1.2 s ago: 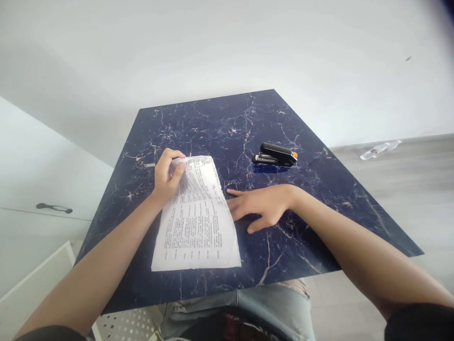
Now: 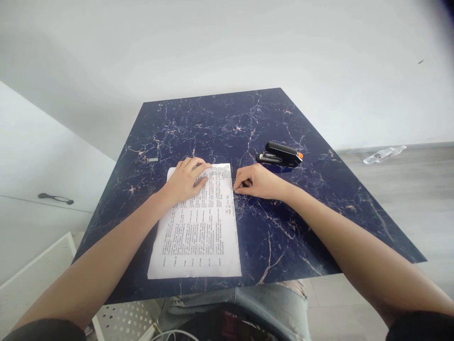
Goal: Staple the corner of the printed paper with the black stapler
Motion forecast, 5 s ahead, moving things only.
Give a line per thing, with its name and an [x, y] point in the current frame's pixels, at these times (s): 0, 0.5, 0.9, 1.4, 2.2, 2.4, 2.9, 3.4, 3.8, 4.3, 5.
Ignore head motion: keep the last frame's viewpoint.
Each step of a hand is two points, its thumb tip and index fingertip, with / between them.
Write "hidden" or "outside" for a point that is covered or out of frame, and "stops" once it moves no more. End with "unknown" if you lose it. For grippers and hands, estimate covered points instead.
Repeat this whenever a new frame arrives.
printed paper sheets: [196, 222] [196, 222] [196, 222] [196, 222] [204, 220] [207, 221] [212, 220] [231, 211] stops
black stapler with orange button: [280, 155] [280, 155] [280, 155] [280, 155] [280, 155] [276, 150] [276, 152] [224, 177] [224, 177] [229, 177] [230, 176]
left hand: [207, 178]/[213, 169] [206, 178]/[213, 169] [206, 178]/[213, 169] [207, 179]/[213, 170] [208, 177]/[214, 169] [207, 171]/[210, 166] [199, 194]/[206, 179] [216, 192]/[219, 166] [214, 193]/[220, 169] [207, 188]/[212, 165] [206, 191]/[213, 167]
right hand: [237, 191]/[235, 193] [238, 192]/[240, 194] [239, 194]/[238, 196] [234, 193]/[234, 193] [246, 167]/[245, 169] [262, 149]/[262, 145] [276, 157]/[275, 151] [230, 178]/[213, 162] [227, 176]/[217, 159] [246, 174]/[235, 169] [244, 173]/[238, 168]

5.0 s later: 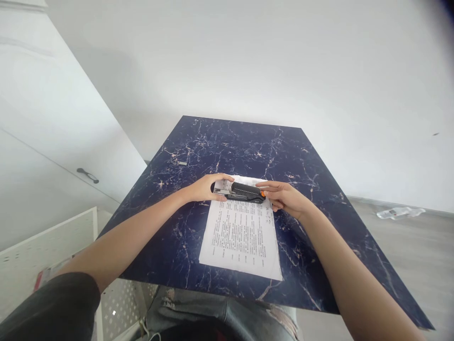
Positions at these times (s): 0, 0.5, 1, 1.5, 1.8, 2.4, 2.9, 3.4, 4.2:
black stapler with orange button: [245, 193] [248, 193] [254, 187] [245, 190] [239, 196] stops
silver strip of staples: [182, 163] [182, 163] [182, 163] [182, 163] [182, 163] [182, 163] hidden hidden [214, 190]
silver strip of staples: hidden hidden [221, 189] hidden hidden hidden [298, 173] [296, 170] [292, 170]
left hand: [225, 200]/[236, 182] [210, 162]/[220, 159] [217, 173]/[230, 176] [196, 161]/[199, 162] [216, 178]/[219, 169] [243, 218]/[243, 209] [182, 162]/[189, 153] [183, 164]/[187, 165] [215, 186]/[217, 184]
right hand: [263, 193]/[257, 188] [252, 197]/[250, 190] [264, 202]/[250, 199] [249, 196]/[251, 188] [244, 202]/[245, 193] [248, 212]/[240, 214] [296, 173]/[296, 172] [296, 176]/[293, 170] [297, 176]/[301, 168]

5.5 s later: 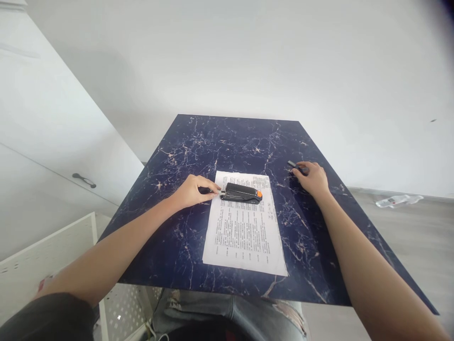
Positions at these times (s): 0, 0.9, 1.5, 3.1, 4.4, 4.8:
printed paper sheets: [244, 223] [244, 223] [244, 223] [244, 223] [278, 242] [229, 223]
black stapler with orange button: [241, 193] [240, 193] [241, 193] [311, 199] [276, 204] [228, 192]
left hand: [216, 195]/[219, 195] [222, 192]/[229, 186] [219, 182]/[220, 179] [207, 169]/[201, 179] [148, 167]/[143, 183] [151, 163]/[146, 181]
right hand: [293, 170]/[296, 166] [245, 200]/[237, 189] [245, 201]/[238, 181] [356, 179]/[354, 196] [285, 213]/[284, 199] [237, 200]/[234, 189]

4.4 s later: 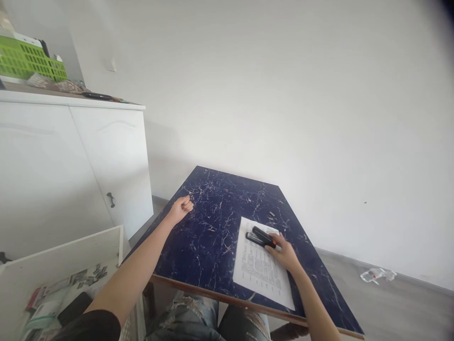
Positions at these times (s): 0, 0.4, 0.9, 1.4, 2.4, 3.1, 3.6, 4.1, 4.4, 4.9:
printed paper sheets: [262, 262] [231, 244] [227, 243] [199, 237] [199, 238] [199, 238] [199, 238] [198, 237] [205, 241] [228, 250]
black stapler with orange button: [262, 239] [230, 224] [227, 225] [202, 217] [202, 219] [202, 219] [202, 219] [200, 216] [207, 222] [227, 229]
silver strip of staples: hidden hidden hidden hidden [231, 202] hidden hidden hidden hidden [208, 199]
left hand: [190, 197]/[181, 206] [191, 195]/[182, 205] [198, 200]/[187, 207] [159, 186]/[155, 197] [182, 190]/[174, 200] [183, 190]/[175, 201] [180, 189]/[174, 200] [180, 191]/[174, 200] [184, 192]/[176, 202] [222, 206]/[217, 213]
right hand: [268, 246]/[267, 237] [236, 231]/[235, 222] [231, 232]/[231, 224] [203, 228]/[205, 218] [231, 203]/[231, 201] [224, 194]/[230, 203] [236, 199]/[243, 208] [200, 222]/[198, 213] [210, 226]/[208, 219] [232, 233]/[229, 228]

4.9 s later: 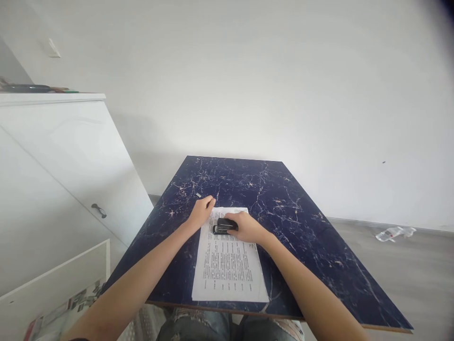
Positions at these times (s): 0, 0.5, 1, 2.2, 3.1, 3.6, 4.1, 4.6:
black stapler with orange button: [226, 226] [269, 214] [262, 216] [255, 214] [251, 216] [253, 215] [270, 209] [271, 203]
left hand: [217, 200]/[211, 210] [225, 210]/[226, 210] [228, 211]/[229, 208] [228, 211]/[230, 209] [229, 212]/[230, 209] [228, 212]/[229, 209] [227, 212]/[229, 209] [234, 232]/[234, 215]
right hand: [232, 231]/[228, 226] [271, 217]/[265, 213] [259, 219]/[253, 214] [252, 204]/[248, 207] [249, 207]/[251, 213] [250, 206]/[251, 213] [271, 197]/[272, 207] [269, 204]/[271, 200]

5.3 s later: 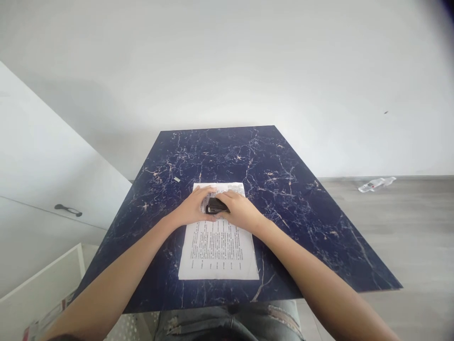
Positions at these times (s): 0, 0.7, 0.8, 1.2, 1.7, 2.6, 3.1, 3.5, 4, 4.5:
black stapler with orange button: [217, 206] [226, 205] [226, 205] [224, 206] [223, 198] [220, 205] [219, 205] [212, 206] [216, 208] [216, 208]
left hand: [218, 219]/[220, 191] [214, 221]/[219, 192] [213, 220]/[217, 189] [196, 187]/[213, 187] [192, 180]/[209, 186] [200, 216]/[205, 212] [209, 212]/[212, 201] [217, 217]/[220, 205] [173, 180]/[178, 174] [175, 182]/[179, 181]
right hand: [220, 212]/[215, 203] [236, 205]/[228, 202] [236, 205]/[227, 202] [228, 209]/[226, 197] [232, 202]/[216, 201] [219, 214]/[218, 206] [218, 218]/[205, 216] [220, 215]/[209, 216] [272, 171]/[270, 172] [275, 171]/[273, 167]

